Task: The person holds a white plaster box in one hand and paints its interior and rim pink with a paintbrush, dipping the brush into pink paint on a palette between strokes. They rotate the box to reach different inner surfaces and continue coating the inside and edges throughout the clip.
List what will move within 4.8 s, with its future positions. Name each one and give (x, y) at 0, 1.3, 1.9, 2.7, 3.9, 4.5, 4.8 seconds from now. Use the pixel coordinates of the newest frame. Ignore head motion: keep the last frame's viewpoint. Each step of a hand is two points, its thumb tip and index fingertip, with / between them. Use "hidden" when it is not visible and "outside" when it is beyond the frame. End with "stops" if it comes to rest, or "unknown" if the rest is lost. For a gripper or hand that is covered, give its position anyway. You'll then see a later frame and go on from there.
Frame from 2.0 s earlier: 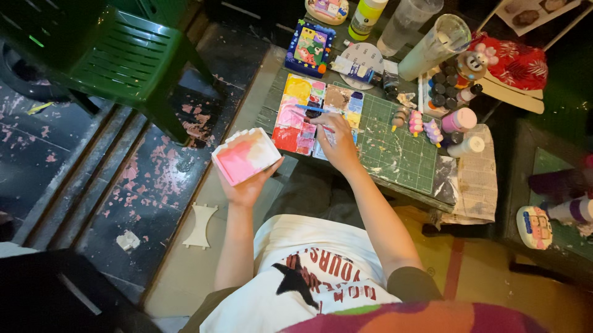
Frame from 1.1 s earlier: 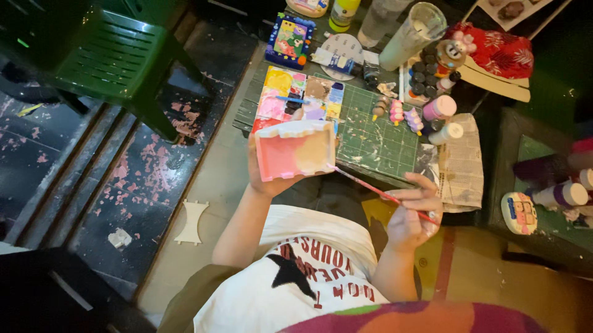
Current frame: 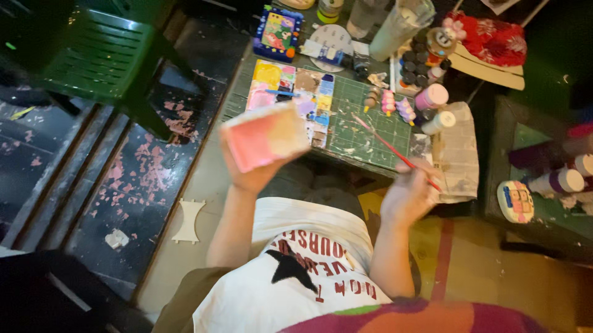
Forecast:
white plaster box with pink interior: (266, 136) (320, 146) (326, 160) (333, 164) (332, 161) stops
red-handled paintbrush: (397, 154) (405, 214) (424, 222) (401, 206) (396, 202) (402, 196) (391, 203)
left hand: (226, 132)/(264, 105) (267, 147)/(320, 116) (279, 134)/(335, 119) (288, 135)/(346, 124) (286, 133)/(344, 122) (285, 129)/(344, 120) (291, 128)/(344, 119)
right hand: (421, 168)/(420, 171) (432, 246)/(427, 233) (452, 248)/(441, 237) (421, 224)/(415, 218) (419, 219)/(412, 212) (420, 211)/(414, 204) (408, 217)/(403, 210)

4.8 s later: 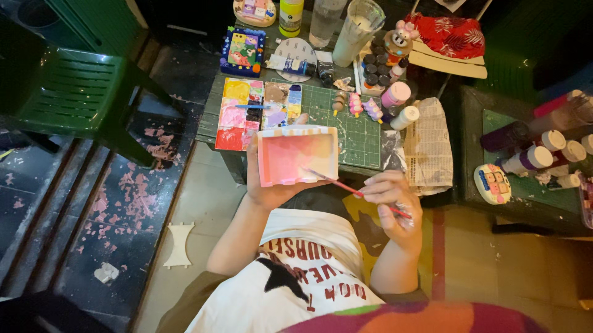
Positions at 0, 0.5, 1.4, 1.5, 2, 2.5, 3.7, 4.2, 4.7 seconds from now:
white plaster box with pink interior: (297, 155) (301, 154) (308, 165) (309, 165) (307, 162) (307, 163) (296, 158) (222, 150) (189, 160)
red-handled paintbrush: (359, 193) (361, 184) (344, 200) (349, 200) (359, 197) (363, 200) (379, 184) (343, 139) (279, 126)
left hand: (253, 131)/(306, 118) (259, 130)/(309, 116) (270, 141)/(319, 132) (271, 141)/(319, 133) (266, 140)/(317, 130) (273, 138)/(318, 131) (267, 138)/(306, 129) (264, 159)/(214, 130) (156, 172)/(173, 140)
right hand: (376, 205)/(371, 199) (374, 195)/(371, 190) (354, 210)/(349, 206) (361, 208)/(357, 204) (372, 208)/(368, 205) (377, 209)/(373, 208) (404, 201)/(396, 193) (356, 149)/(355, 148) (287, 130)/(284, 126)

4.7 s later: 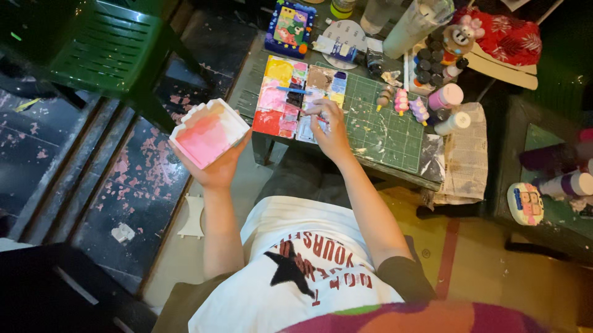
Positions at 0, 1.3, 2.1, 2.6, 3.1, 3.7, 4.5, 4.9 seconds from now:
white plaster box with pink interior: (210, 133) (296, 145) (307, 147) (309, 148) (303, 135) (304, 132) stops
red-handled paintbrush: (304, 111) (357, 172) (363, 178) (363, 173) (353, 192) (339, 202) (341, 196) (333, 202)
left hand: (177, 141)/(197, 111) (268, 136)/(298, 117) (267, 114)/(322, 114) (272, 114)/(325, 114) (274, 134)/(303, 107) (312, 146)/(304, 110) (258, 131)/(302, 100) (257, 132)/(300, 102)
right hand: (311, 116)/(309, 112) (373, 179)/(367, 176) (378, 183)/(374, 181) (381, 182)/(377, 180) (369, 209)/(366, 206) (354, 215)/(353, 215) (354, 215)/(352, 213) (344, 217)/(343, 217)

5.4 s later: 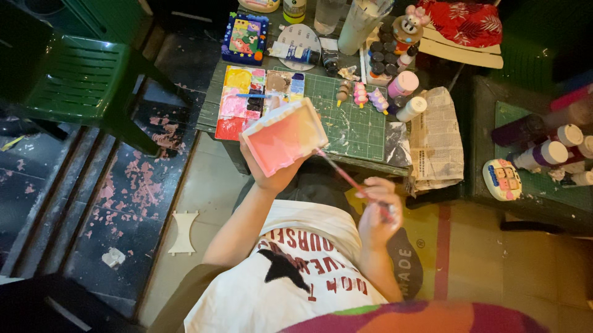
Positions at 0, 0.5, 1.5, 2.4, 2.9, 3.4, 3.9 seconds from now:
white plaster box with pink interior: (284, 137) (299, 152) (299, 152) (283, 146) stops
red-handled paintbrush: (353, 183) (364, 177) (374, 178) (352, 191) (344, 193) stops
left hand: (310, 155)/(270, 119) (261, 126)/(308, 113) (258, 134)/(300, 114) (298, 164)/(253, 139) (242, 154)/(271, 125) (311, 159)/(262, 134) (303, 158)/(264, 128)
right hand: (372, 200)/(371, 196) (384, 179)/(376, 177) (400, 189)/(392, 188) (372, 210)/(366, 204) (358, 212)/(356, 205) stops

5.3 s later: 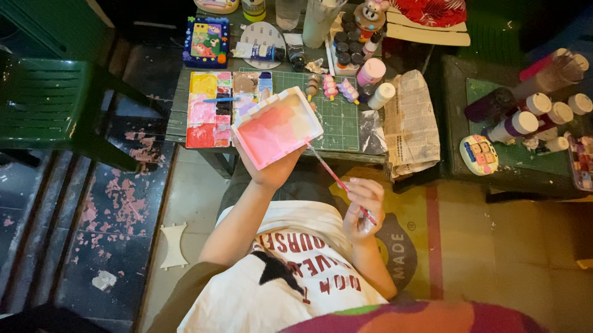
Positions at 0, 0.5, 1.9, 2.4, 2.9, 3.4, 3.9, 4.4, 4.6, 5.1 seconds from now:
white plaster box with pink interior: (277, 128) (276, 128) (291, 139) (292, 140) (293, 141) (292, 140) (291, 139) (289, 136) stops
red-handled paintbrush: (341, 183) (344, 181) (347, 147) (368, 147) (361, 141) (361, 135) (351, 148) (327, 159) (326, 162) (349, 155)
left hand: (262, 131)/(280, 98) (294, 141)/(269, 103) (255, 122)/(295, 99) (249, 118)/(299, 98) (247, 118)/(300, 98) (263, 120)/(302, 98) (247, 118)/(293, 96) (251, 121)/(290, 96) (268, 127)/(289, 96) (318, 153)/(292, 103)
right hand: (355, 199)/(356, 194) (357, 199)/(357, 195) (366, 153)/(362, 152) (386, 146)/(379, 146) (373, 145)/(371, 145) (377, 136)/(374, 136) (364, 155)/(364, 156) (348, 165)/(346, 165) (347, 169)/(345, 168) (362, 167)/(361, 166)

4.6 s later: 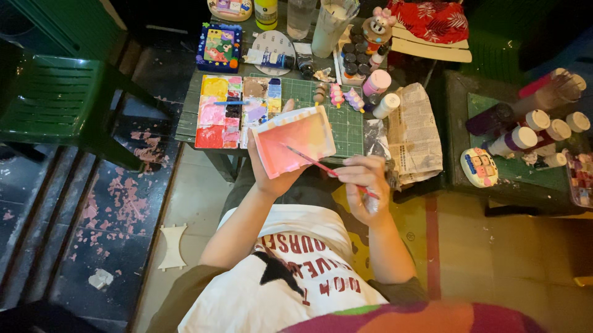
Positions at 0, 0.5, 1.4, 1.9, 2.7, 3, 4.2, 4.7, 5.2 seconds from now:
white plaster box with pink interior: (293, 142) (295, 140) (293, 143) (290, 143) (288, 141) (287, 141) (278, 143) (283, 148) (282, 148)
red-handled paintbrush: (329, 170) (351, 165) (363, 170) (334, 167) (341, 158) (344, 163) (359, 162) (325, 149) (326, 154)
left hand: (274, 134)/(295, 105) (322, 161)/(298, 111) (251, 127)/(294, 105) (244, 135)/(286, 103) (315, 164)/(266, 125) (314, 164)/(268, 124) (239, 138)/(276, 115) (248, 138)/(281, 112) (250, 138)/(279, 113)
right hand: (350, 178)/(347, 177) (364, 177)/(363, 176) (375, 181)/(374, 179) (351, 177)/(350, 173) (358, 174)/(354, 168) (354, 179)/(349, 174) (374, 171)/(373, 168) (344, 174)/(338, 166) (342, 172)/(337, 164)

